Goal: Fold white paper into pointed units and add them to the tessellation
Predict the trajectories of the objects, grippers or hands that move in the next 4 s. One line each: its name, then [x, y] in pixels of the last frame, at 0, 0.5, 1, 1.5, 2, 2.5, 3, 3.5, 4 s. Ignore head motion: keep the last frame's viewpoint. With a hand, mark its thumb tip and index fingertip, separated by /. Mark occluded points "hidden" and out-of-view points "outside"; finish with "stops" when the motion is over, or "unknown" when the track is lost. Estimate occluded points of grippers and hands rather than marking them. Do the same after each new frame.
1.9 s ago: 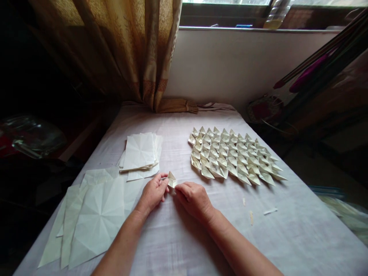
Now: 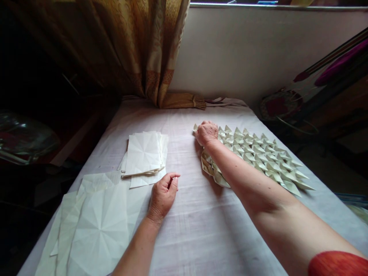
white creased paper sheet: [143, 152] [143, 152] [143, 152] [143, 151] [144, 150] [149, 152] [160, 160] [180, 201] [190, 223]
left hand: [177, 179]/[180, 177] [162, 176]/[165, 176] [150, 175]/[152, 176] [152, 174]/[154, 176] [153, 175]/[155, 175] [153, 175]/[155, 175] [158, 184]/[144, 174] [165, 227]/[181, 215] [178, 231]/[179, 215]
right hand: [198, 131]/[198, 131] [175, 147]/[174, 145] [155, 169]/[152, 159] [156, 169]/[157, 167] [160, 166]/[158, 166] [166, 165]/[166, 170] [185, 176]/[181, 175] [209, 217]/[204, 219] [209, 216]/[211, 226]

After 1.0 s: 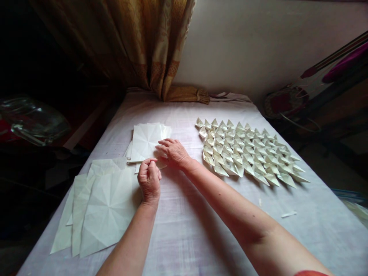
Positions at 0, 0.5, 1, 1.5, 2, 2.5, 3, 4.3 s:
white creased paper sheet: [147, 141] [147, 141] [148, 139] [153, 141] [164, 149] [182, 187] [191, 205] [188, 192]
left hand: [154, 161]/[156, 162] [156, 161]/[158, 162] [157, 161]/[159, 162] [157, 161]/[159, 162] [161, 170]/[148, 160] [167, 208]/[182, 198] [179, 210]/[180, 198] [195, 213]/[194, 194]
right hand: [158, 158]/[156, 148] [159, 157]/[160, 156] [163, 155]/[161, 156] [169, 155]/[169, 159] [187, 164]/[183, 164] [207, 201]/[203, 202] [208, 199]/[209, 208] [203, 190]/[205, 201]

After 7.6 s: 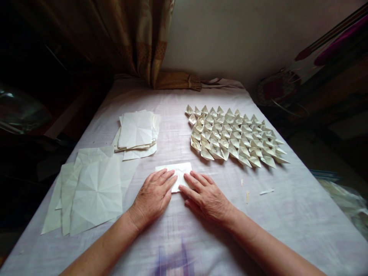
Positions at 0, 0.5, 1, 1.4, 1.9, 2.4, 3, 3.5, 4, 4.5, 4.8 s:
left hand: [168, 189]/[177, 177] [170, 183]/[177, 182] [169, 180]/[176, 182] [169, 180]/[175, 183] [165, 191]/[175, 181] [163, 194]/[175, 180] [162, 193]/[176, 179] [161, 193]/[175, 178] [163, 193]/[176, 181] [163, 194]/[172, 191] [167, 214]/[179, 194]
right hand: [185, 200]/[179, 188] [184, 197]/[180, 188] [166, 200]/[161, 192] [161, 202]/[159, 195] [166, 209]/[161, 199] [168, 204]/[163, 197] [181, 200]/[175, 195] [195, 197]/[190, 192] [170, 196]/[170, 173] [184, 214]/[179, 189] [188, 213]/[181, 188]

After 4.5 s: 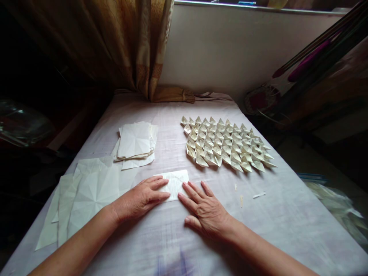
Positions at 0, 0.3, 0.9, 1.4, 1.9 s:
left hand: [161, 202]/[170, 199] [165, 222]/[177, 201] [148, 226]/[159, 204] [153, 230]/[163, 204] [156, 218]/[162, 206]
right hand: [182, 221]/[177, 196] [186, 220]/[179, 195] [188, 219]/[180, 196] [184, 219]/[179, 194] [195, 218]/[186, 197]

